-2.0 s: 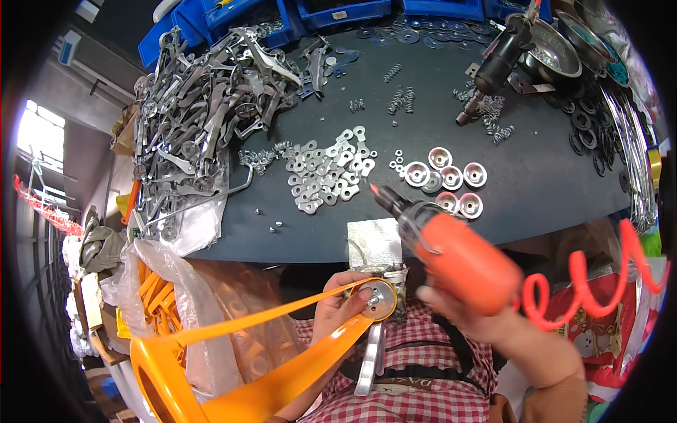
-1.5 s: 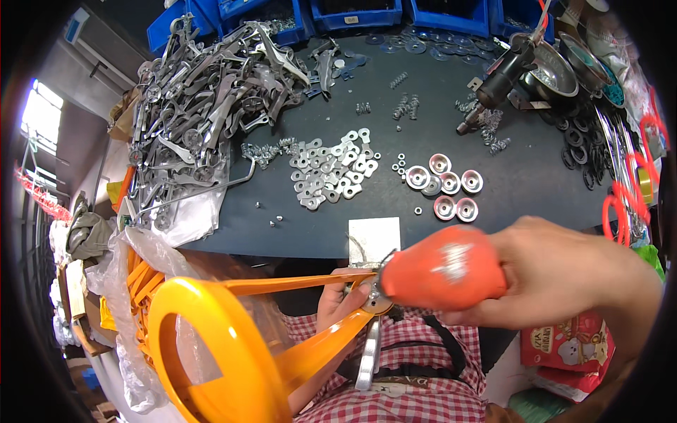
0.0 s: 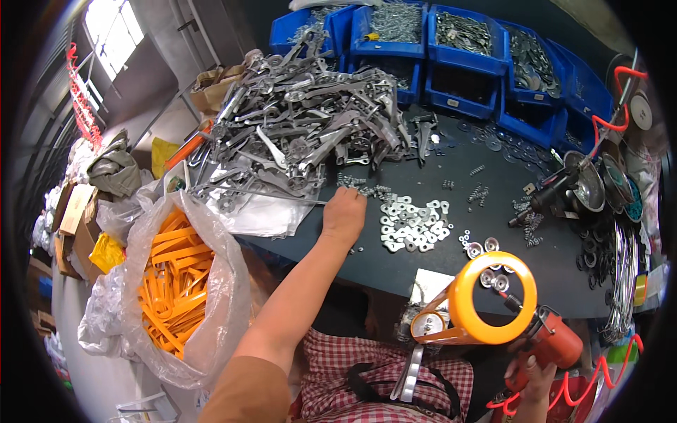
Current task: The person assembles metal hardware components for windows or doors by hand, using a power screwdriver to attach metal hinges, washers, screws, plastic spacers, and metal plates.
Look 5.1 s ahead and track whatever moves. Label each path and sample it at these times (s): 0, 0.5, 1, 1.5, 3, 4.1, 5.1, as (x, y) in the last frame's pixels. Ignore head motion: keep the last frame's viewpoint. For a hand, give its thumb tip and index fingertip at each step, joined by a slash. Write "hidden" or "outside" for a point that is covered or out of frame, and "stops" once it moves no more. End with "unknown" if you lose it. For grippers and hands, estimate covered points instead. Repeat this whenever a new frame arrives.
orange caulking gun with metal handle: (463, 315) (463, 315) (463, 315) (463, 315) (387, 325) (380, 275) (386, 313)
red pistol-grip air screwdriver: (548, 338) (532, 346) (522, 356) (511, 367) (488, 334) (454, 311) (562, 288)
small screw: hidden hidden (440, 255) (454, 284) hidden hidden hidden
left hand: (359, 206)/(361, 203) (353, 193)/(353, 192) (434, 253)/(434, 248) (451, 275)/(451, 280) (437, 347)/(430, 300) (421, 336)/(422, 319) (421, 349)/(417, 305)
right hand: (530, 357)/(537, 329) (509, 368)/(515, 338) unknown

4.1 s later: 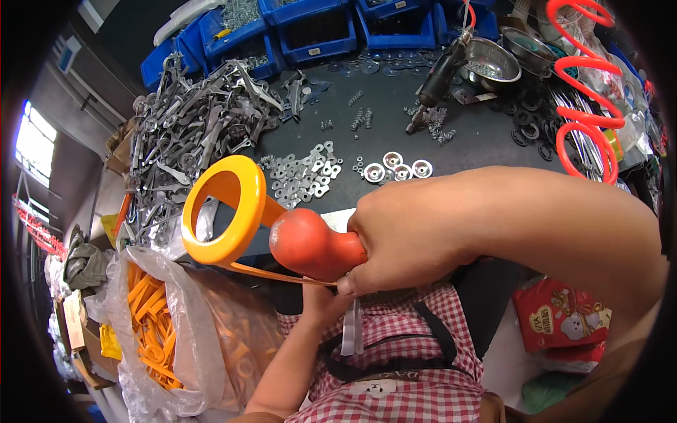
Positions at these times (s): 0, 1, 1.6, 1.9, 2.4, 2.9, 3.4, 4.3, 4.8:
orange caulking gun with metal handle: (259, 238) (287, 278) (306, 261) (283, 250) (300, 244) (276, 271) (107, 356) (274, 276) (309, 225)
red pistol-grip air screwdriver: (312, 243) (490, 171) stops
black straight air driver: (440, 79) (440, 79) (440, 79) (440, 79) (440, 79) (440, 79) (440, 79) (441, 81) outside
left hand: (361, 281)/(353, 264) (367, 295)/(339, 253) (372, 289)/(341, 242) (314, 316)/(303, 204) (355, 265)/(319, 231) (349, 301)/(331, 243) unknown
right hand: (358, 287)/(404, 272) (420, 211)/(430, 186) (358, 283)/(344, 263) (325, 390)/(298, 366) (311, 384)/(290, 370) (405, 297)/(404, 286) (413, 344)/(394, 326) (450, 74)/(448, 71) outside

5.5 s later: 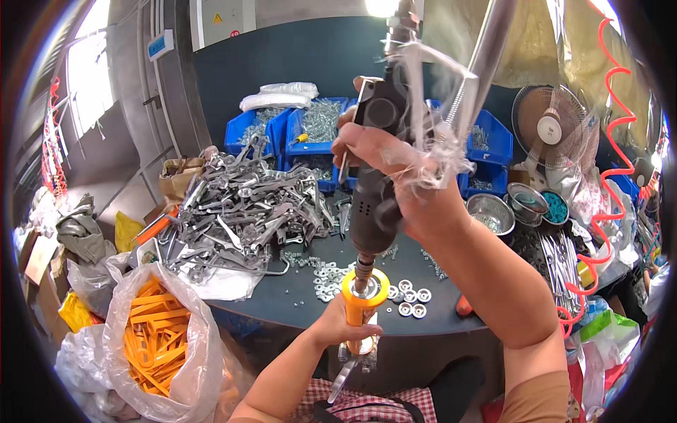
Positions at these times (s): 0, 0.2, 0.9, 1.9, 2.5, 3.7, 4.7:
orange caulking gun with metal handle: (362, 307) (356, 310) (348, 315) (333, 353) (288, 335) (367, 349) (382, 356)
black straight air driver: (378, 185) (370, 196) (438, 192) (397, 234) (443, 244) (455, 230) (455, 230)
clear plastic sleeve bag: (224, 283) (224, 283) (224, 283) (224, 283) (224, 283) (224, 286) (192, 285)
left hand: (377, 333)/(369, 309) (374, 334)/(367, 308) (366, 350)/(366, 315) (369, 353)/(356, 327) (333, 366)/(336, 339) (226, 306)/(223, 287) (182, 282)/(178, 291)
right hand: (361, 132)/(354, 115) (340, 137)/(347, 116) (422, 151)/(431, 135) (381, 235)/(390, 222) (436, 241)/(446, 232) (387, 314)/(356, 314) (384, 350)/(366, 337)

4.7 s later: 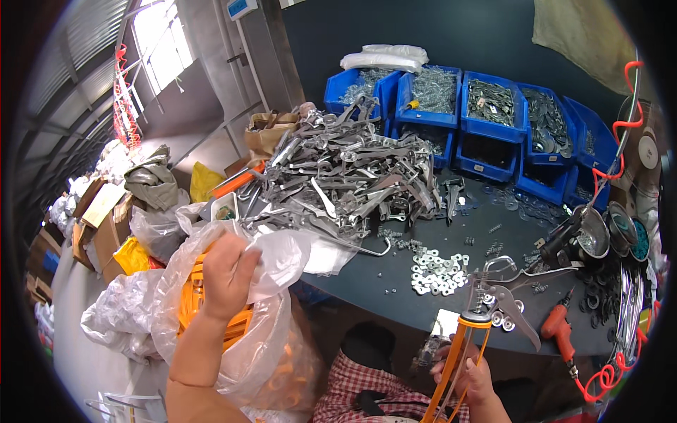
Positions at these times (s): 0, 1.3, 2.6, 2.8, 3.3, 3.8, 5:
orange caulking gun with metal handle: (461, 365) (438, 410) (164, 410) hidden hidden hidden hidden
clear plastic sleeve bag: (273, 259) (363, 300) (160, 395) outside hidden hidden hidden
silver metal trigger handle: hidden hidden hidden hidden hidden (333, 230) (354, 338)
left hand: (260, 254)/(252, 264) (433, 371)/(442, 358) outside/(189, 422) outside (132, 323)/(122, 311) (345, 237)/(337, 225) (345, 342)/(354, 332)
right hand: (468, 362)/(450, 340) (385, 375)/(392, 346) (413, 384)/(407, 373) (437, 359)/(434, 348) (423, 355)/(421, 345) (412, 354)/(414, 347) (461, 312)/(460, 308)

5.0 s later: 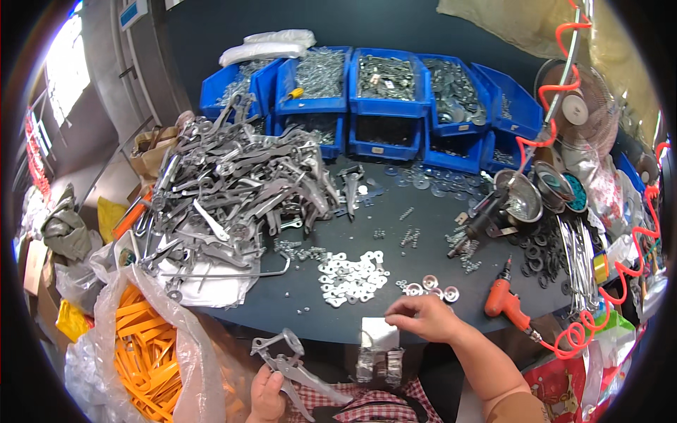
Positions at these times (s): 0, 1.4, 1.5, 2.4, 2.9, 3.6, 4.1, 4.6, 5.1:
silver metal trigger handle: (288, 367) (299, 365) (299, 366) (285, 355) (289, 354) (321, 324) (293, 349) (295, 363) (308, 373)
small coil spring: (379, 234) hidden hidden hidden hidden hidden hidden (361, 214) (466, 288)
left hand: (280, 374)/(286, 360) (291, 372)/(296, 363) (292, 373)/(297, 364) (283, 368)/(282, 352) (281, 361)/(284, 347) (335, 348)/(322, 333) (294, 367)/(291, 351) (290, 373)/(291, 358) (308, 381)/(309, 365)
right hand: (393, 318)/(391, 313) (410, 264)/(409, 261) (409, 264)/(408, 260) (398, 268)/(395, 260) (396, 274)/(390, 267) (340, 352)/(346, 337) (365, 246)/(366, 240) (372, 221)/(373, 216) (462, 298)/(461, 287)

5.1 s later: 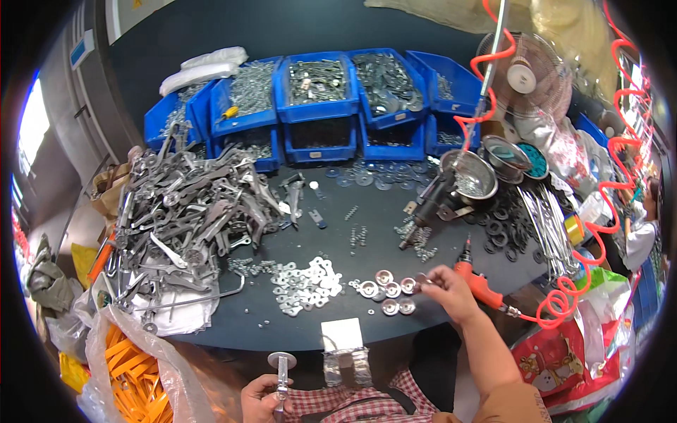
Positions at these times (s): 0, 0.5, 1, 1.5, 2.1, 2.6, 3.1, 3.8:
silver metal trigger handle: (282, 383) (334, 359) (347, 361) (328, 367) (295, 385) (313, 377) (348, 378) (338, 387)
small coil spring: (422, 279) (416, 342) hidden hidden hidden hidden hidden hidden
flat metal plate with hole: hidden hidden hidden hidden (326, 295) (321, 370) hidden hidden
left hand: (283, 391)/(283, 375) (331, 375)/(332, 359) (350, 377)/(342, 363) (330, 376)/(324, 359) (300, 405)/(293, 375) (325, 405)/(311, 371) (352, 417)/(341, 380) outside/(331, 381)
right hand: (423, 289)/(420, 278) (412, 350)/(419, 340) (371, 405)/(370, 404) (347, 381)/(341, 378) (331, 303)/(330, 298) (323, 372)/(322, 368) (514, 272)/(520, 261) (504, 322)/(496, 309)

